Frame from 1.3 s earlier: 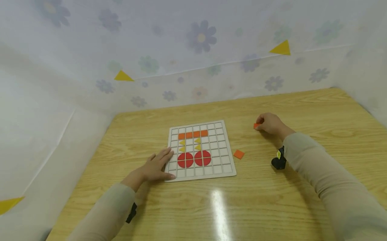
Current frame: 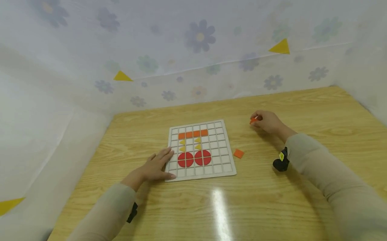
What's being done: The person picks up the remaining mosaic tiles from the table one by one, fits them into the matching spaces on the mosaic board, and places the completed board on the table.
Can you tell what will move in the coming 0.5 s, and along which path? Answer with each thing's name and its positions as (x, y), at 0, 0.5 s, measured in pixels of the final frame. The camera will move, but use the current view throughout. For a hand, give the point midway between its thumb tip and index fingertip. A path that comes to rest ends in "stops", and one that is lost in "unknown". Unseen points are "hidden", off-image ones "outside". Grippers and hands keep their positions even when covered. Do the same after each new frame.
orange square tile: (253, 121) (241, 120)
right hand: (253, 120) (242, 118)

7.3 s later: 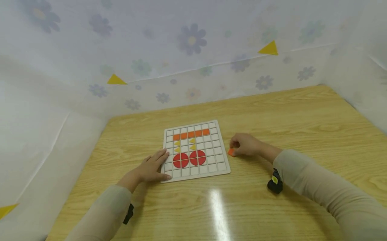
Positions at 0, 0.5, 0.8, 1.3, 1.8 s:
orange square tile: (231, 152) (232, 151) (232, 151) (230, 148) (223, 138)
right hand: (234, 152) (233, 151) (233, 149) (232, 145) (225, 135)

